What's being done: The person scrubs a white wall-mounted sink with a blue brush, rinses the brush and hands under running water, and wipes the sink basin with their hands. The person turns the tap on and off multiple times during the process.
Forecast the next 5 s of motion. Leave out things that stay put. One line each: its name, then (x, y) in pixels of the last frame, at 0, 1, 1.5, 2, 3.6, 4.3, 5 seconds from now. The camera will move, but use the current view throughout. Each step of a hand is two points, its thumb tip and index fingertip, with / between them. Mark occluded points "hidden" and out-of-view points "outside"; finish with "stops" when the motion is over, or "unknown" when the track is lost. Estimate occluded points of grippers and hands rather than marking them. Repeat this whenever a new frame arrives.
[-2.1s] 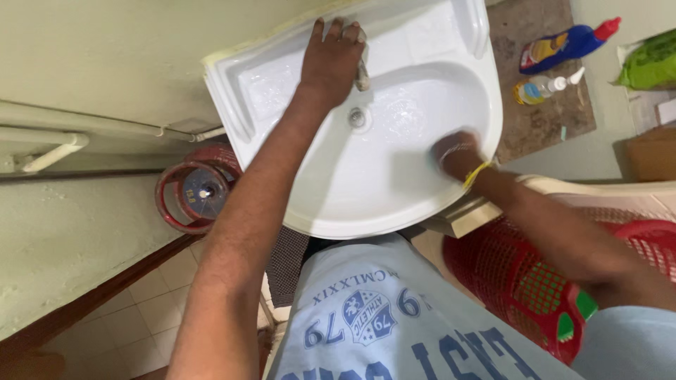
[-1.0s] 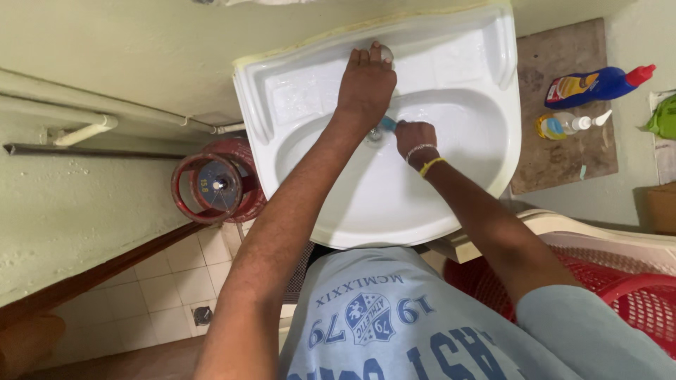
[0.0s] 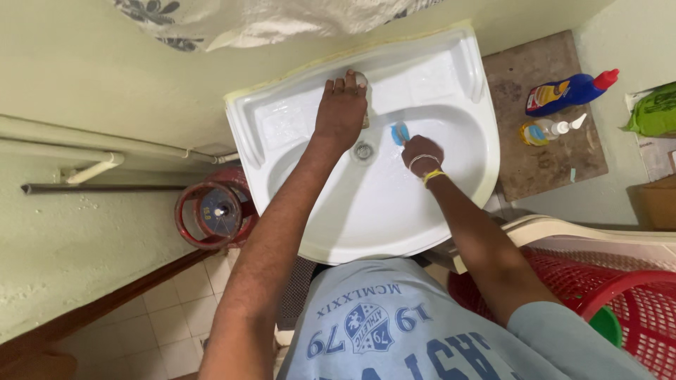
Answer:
blue scrub brush: (401, 137) (431, 116) (446, 111) (412, 116) hidden (306, 219) (372, 232)
left hand: (355, 116)/(357, 84) (364, 95)/(360, 75) (352, 105)/(361, 73) (351, 108)/(360, 78) (352, 112)/(361, 84) (362, 125)/(361, 85) (352, 112)/(361, 82)
right hand: (407, 144)/(406, 150) (426, 119)/(433, 125) (449, 113)/(456, 117) (388, 125)/(396, 130) (295, 182)/(296, 185) (319, 215)/(329, 217) (389, 224)/(399, 226)

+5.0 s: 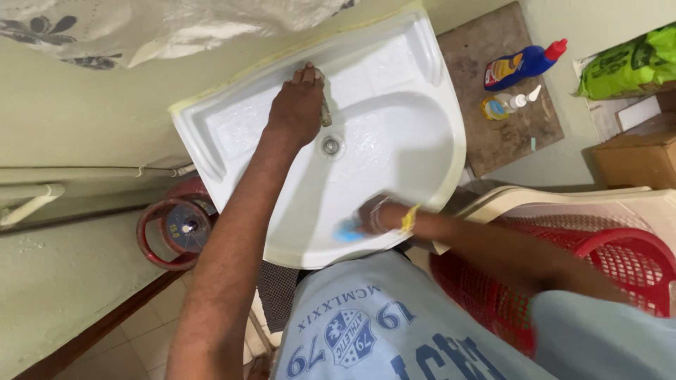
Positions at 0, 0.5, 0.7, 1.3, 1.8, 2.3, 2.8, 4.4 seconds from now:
blue scrub brush: (351, 229) (309, 224) (363, 139) (334, 156) (412, 101) (417, 104) (380, 105) (351, 127)
right hand: (367, 219)/(378, 219) (335, 222)/(339, 222) (365, 150)/(367, 154) (350, 159)/(351, 160) (410, 109)/(418, 112) (412, 109)/(418, 111) (384, 109)/(389, 113) (332, 130)/(336, 131)

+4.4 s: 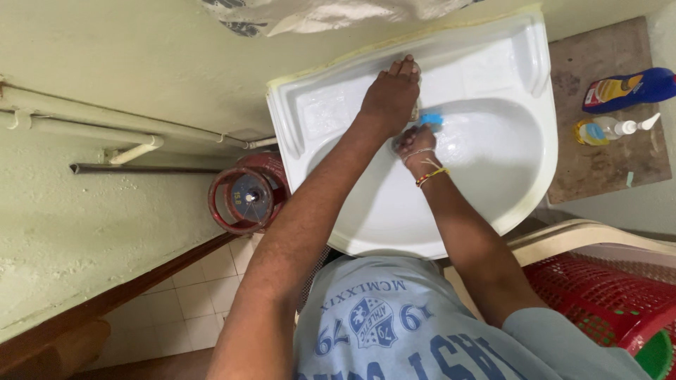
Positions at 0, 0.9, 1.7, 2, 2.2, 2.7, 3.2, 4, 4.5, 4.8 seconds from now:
blue scrub brush: (429, 122) (348, 211) (349, 218) (376, 188) (394, 170) (434, 126) (400, 144) (471, 124) (521, 102) (503, 102)
left hand: (404, 102)/(412, 67) (401, 105)/(411, 65) (401, 104)/(410, 67) (394, 106)/(408, 70) (394, 101)/(410, 66) (395, 111)/(405, 66) (391, 96)/(406, 66) (395, 96)/(411, 61) (395, 92)/(414, 58) (401, 90)/(414, 57)
right hand: (408, 123)/(413, 125) (349, 209)/(358, 212) (371, 224)/(365, 225) (488, 183)/(503, 184) (467, 187)/(468, 187) (441, 139)/(441, 140) (417, 148)/(417, 150) (481, 129)/(476, 141) (511, 108)/(522, 113) (501, 108)/(506, 112)

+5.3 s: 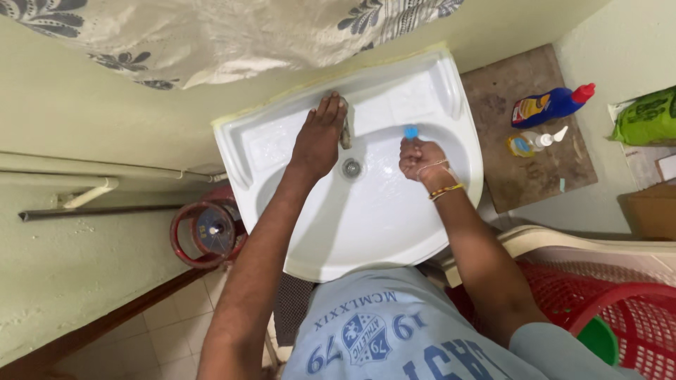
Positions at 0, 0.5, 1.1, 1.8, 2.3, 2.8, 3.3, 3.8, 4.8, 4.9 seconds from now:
blue scrub brush: (411, 135) (372, 143) hidden hidden (372, 152) (360, 137) (353, 138) (360, 102) (431, 109) (425, 119)
left hand: (327, 136)/(342, 104) (314, 145)/(334, 113) (315, 144)/(335, 116) (312, 147)/(334, 117) (315, 147)/(335, 115) (321, 147)/(333, 114) (322, 147)/(335, 114) (323, 147)/(333, 114) stops
right hand: (410, 143)/(404, 144) (373, 152)/(368, 156) (317, 175)/(317, 179) (325, 176)/(329, 176) (365, 161)/(359, 169) (374, 144)/(380, 150) (358, 139)/(369, 147) (375, 110)/(379, 100) (445, 111)/(447, 114) (433, 125)/(435, 130)

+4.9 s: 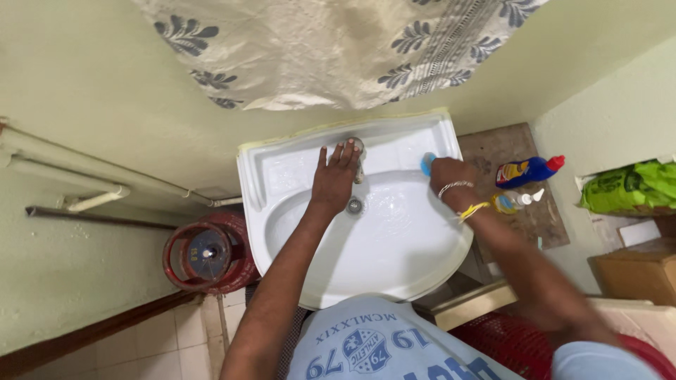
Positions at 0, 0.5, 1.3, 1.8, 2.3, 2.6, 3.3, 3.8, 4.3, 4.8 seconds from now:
blue scrub brush: (429, 165) (422, 145) (388, 150) (395, 163) (320, 168) (328, 151) (311, 156) (266, 167) (284, 178) (327, 162)
left hand: (344, 173)/(355, 148) (341, 177)/(355, 151) (341, 179)/(355, 152) (351, 188)/(353, 169) (319, 186)/(319, 188) (312, 173)/(314, 167) (303, 170)/(303, 170) (264, 179)/(265, 180) (285, 194)/(286, 197) (320, 181)/(321, 182)
right hand: (437, 170)/(437, 174) (433, 152)/(435, 157) (403, 164)/(402, 164) (401, 181)/(405, 171) (349, 200)/(355, 167) (356, 175)/(350, 151) (354, 179)/(351, 153) (354, 179)/(352, 150) (356, 180)/(353, 153) (373, 174)/(350, 149)

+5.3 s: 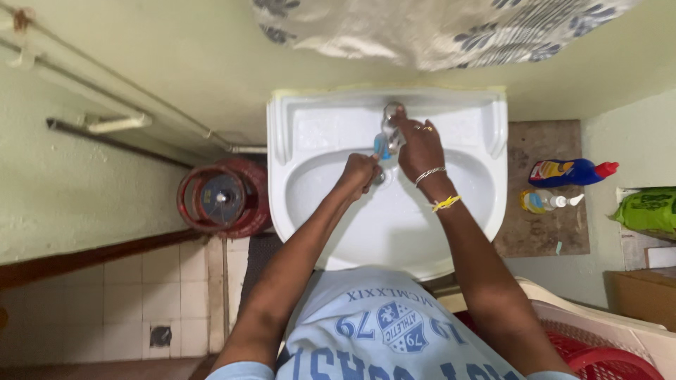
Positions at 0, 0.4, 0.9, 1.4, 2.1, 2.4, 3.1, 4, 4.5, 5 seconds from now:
blue scrub brush: (380, 149) (346, 144) (317, 148) (315, 148) (380, 178) (432, 177) (413, 158) (412, 162) (411, 165) (411, 139)
left hand: (378, 157)/(377, 174) (337, 163)/(338, 165) (312, 160)/(314, 161) (308, 158)/(309, 161) (361, 185)/(362, 194) (386, 187)/(377, 164) (403, 125)/(404, 118) (390, 134)/(404, 112) (391, 128)/(407, 114) (385, 133)/(405, 116)
right hand: (413, 147)/(396, 117) (411, 151)/(395, 121) (411, 149)/(396, 116) (411, 148)/(399, 113) (375, 188)/(366, 198) (411, 182)/(405, 180) (397, 163)/(394, 165) (311, 205)/(313, 207) (409, 179)/(404, 180) (418, 135)/(430, 155)

